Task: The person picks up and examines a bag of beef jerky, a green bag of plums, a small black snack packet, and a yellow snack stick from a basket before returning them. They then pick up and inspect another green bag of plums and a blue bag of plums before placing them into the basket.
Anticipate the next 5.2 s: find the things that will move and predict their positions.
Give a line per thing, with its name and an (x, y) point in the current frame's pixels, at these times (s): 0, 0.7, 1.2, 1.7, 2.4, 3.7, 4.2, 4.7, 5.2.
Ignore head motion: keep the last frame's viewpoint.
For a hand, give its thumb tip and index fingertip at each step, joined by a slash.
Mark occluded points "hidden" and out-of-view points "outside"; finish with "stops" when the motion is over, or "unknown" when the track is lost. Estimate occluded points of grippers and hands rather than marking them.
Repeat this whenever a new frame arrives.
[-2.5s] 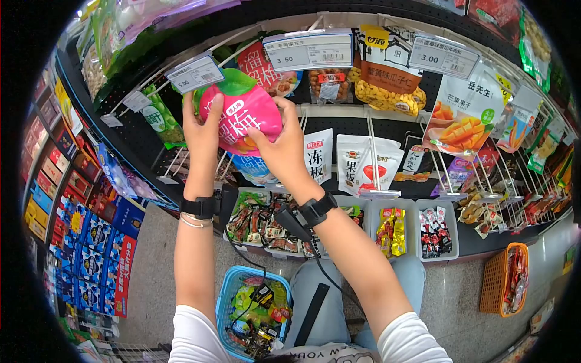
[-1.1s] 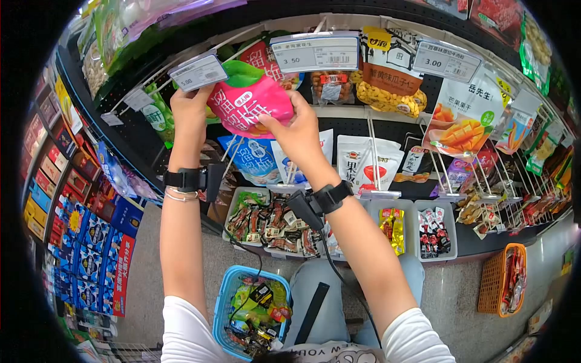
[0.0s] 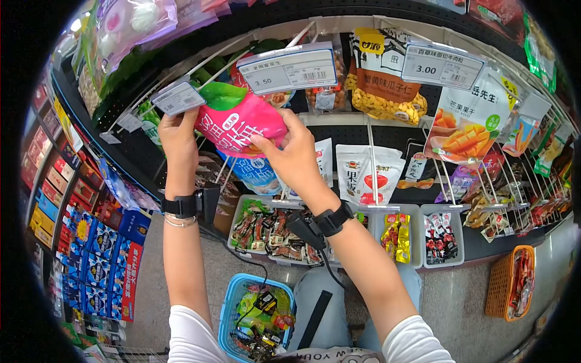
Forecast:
round pink plum bag: (238, 121) (233, 117) (252, 98) stops
black snack packet: (266, 303) (266, 303) (266, 303) (266, 303) (256, 305) (219, 309) (241, 309) (277, 317) (295, 308)
left hand: (192, 106)/(190, 99) (185, 101)/(185, 90) (211, 112)/(205, 96) (183, 211)/(181, 199) (261, 310)/(253, 307) (223, 305)/(227, 301) (237, 308)/(242, 305) (273, 316)/(279, 313) (293, 307)/(297, 304)
right hand: (253, 138)/(265, 115) (252, 133)/(263, 113) (263, 109)/(274, 103) (239, 147)/(250, 125) (257, 301)/(259, 293) (243, 315)/(238, 305) (261, 313)/(260, 310) (293, 323)/(293, 315) (312, 315)/(317, 310)

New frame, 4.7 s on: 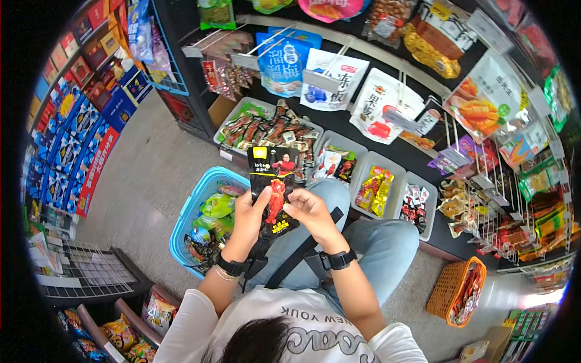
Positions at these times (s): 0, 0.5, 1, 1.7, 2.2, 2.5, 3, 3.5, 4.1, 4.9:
black snack packet: (273, 191) (295, 184) (278, 182) (276, 188) (275, 201) (282, 198) (326, 185) (343, 166) stops
yellow snack stick packet: hidden hidden hidden hidden hidden hidden hidden hidden (254, 208) (218, 206)
left hand: (268, 190)/(274, 190) (295, 185)/(298, 185) (275, 181)/(280, 180) (271, 186)/(278, 187) (283, 209)/(281, 194) (289, 201)/(286, 191) (326, 182)/(324, 175) (327, 170)/(323, 167) (230, 213)/(226, 210) (204, 196)/(209, 196)
right hand: (285, 207)/(287, 198) (309, 202)/(316, 199) (287, 197)/(292, 190) (287, 201)/(293, 199) (289, 201)/(290, 194) (292, 205)/(298, 188) (328, 178)/(332, 175) (346, 167)/(351, 167) (260, 194)/(260, 193) (229, 215)/(228, 197)

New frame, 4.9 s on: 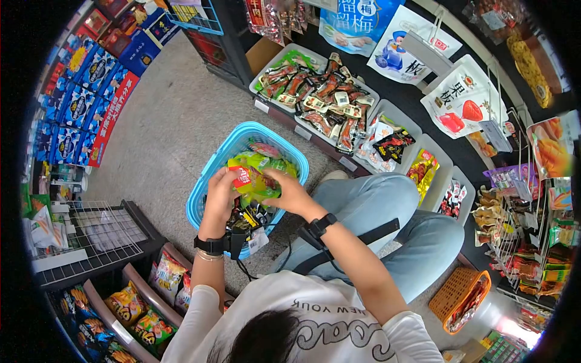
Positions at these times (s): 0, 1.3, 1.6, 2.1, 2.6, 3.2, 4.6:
yellow snack stick packet: (253, 181) (277, 153) (289, 160) (328, 155) (411, 205) (422, 178) (426, 178)
left hand: (236, 170)/(242, 169) (290, 169)/(292, 163) (299, 169)/(307, 167) (359, 172)/(361, 169) (429, 213)/(430, 192) (302, 165)/(302, 156) (290, 185)/(295, 180)
right hand: (265, 193)/(266, 170) (293, 188)/(296, 166) (309, 183)/(310, 177) (362, 189)/(361, 182) (431, 216)/(431, 211) (444, 181)/(443, 178) (316, 147)/(319, 137)

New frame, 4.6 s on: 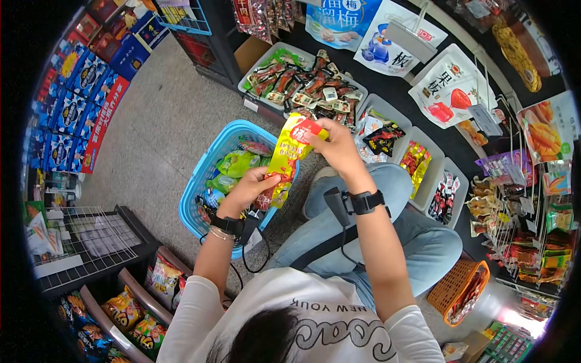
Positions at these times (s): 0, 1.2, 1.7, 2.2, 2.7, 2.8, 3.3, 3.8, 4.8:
yellow snack stick packet: (288, 159) (375, 167) (411, 196) (406, 178) (404, 170) (408, 169) stops
round green plum bag: (236, 164) (236, 164) (236, 164) (236, 164) (236, 164) (236, 164) (236, 164) (236, 164) (248, 156)
left hand: (280, 179)/(285, 173) (394, 172)/(404, 170) (423, 202)/(421, 192) (419, 180)/(418, 175) (412, 173)/(410, 165) (413, 168)/(409, 162) (402, 169)/(400, 156) (235, 175)/(240, 177) (232, 162)/(233, 161)
right hand: (304, 138)/(307, 129) (404, 201)/(413, 183) (423, 203)/(424, 196) (413, 183)/(416, 181) (414, 178)/(418, 177) (423, 176)/(424, 177) (420, 172)/(416, 161) (256, 178)/(256, 170) (256, 160)/(256, 144)

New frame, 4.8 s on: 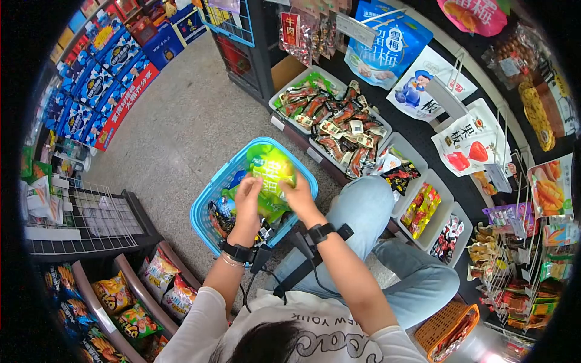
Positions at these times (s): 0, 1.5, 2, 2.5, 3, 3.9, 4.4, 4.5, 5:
round green plum bag: (271, 174) (298, 164) (302, 175) (305, 153) (326, 127) outside outside outside outside
left hand: (259, 180)/(259, 180) (286, 171)/(289, 162) (289, 176)/(291, 165) (324, 196)/(306, 149) (300, 105)/(306, 91) outside outside outside unknown
right hand: (281, 182)/(283, 166) (305, 204)/(315, 175) (327, 190)/(332, 175) (310, 195)/(322, 157) (349, 137)/(375, 98) outside outside stops

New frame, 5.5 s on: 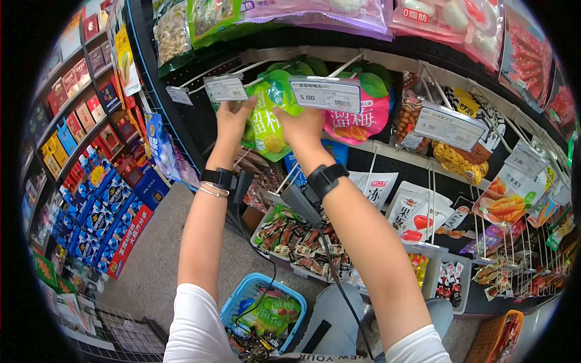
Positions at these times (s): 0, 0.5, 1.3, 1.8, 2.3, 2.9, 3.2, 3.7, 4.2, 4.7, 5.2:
round green plum bag: (271, 113) (273, 112) (274, 141) stops
rectangular green plum bag: (272, 311) (272, 311) (261, 316) (266, 312) (238, 310) (265, 284) (263, 294) (268, 295) (248, 281) (259, 288) (257, 283)
left hand: (254, 98)/(242, 87) (246, 144)/(231, 130) (254, 317)/(247, 315) (248, 314)/(238, 317) (217, 313)/(222, 310) (231, 311)/(237, 305) (255, 308)/(250, 297) (258, 307)/(252, 296) (257, 297)/(257, 289) (242, 298)/(246, 292) (256, 300)/(261, 293)
right hand: (273, 109)/(293, 95) (290, 126)/(302, 107) (264, 309)/(267, 304) (278, 320)/(279, 316) (267, 321)/(268, 322) (273, 303)/(273, 290) (276, 310)/(277, 290) (281, 313)/(279, 298) (264, 318)/(261, 298) (287, 295)/(286, 281) (265, 335)/(268, 293)

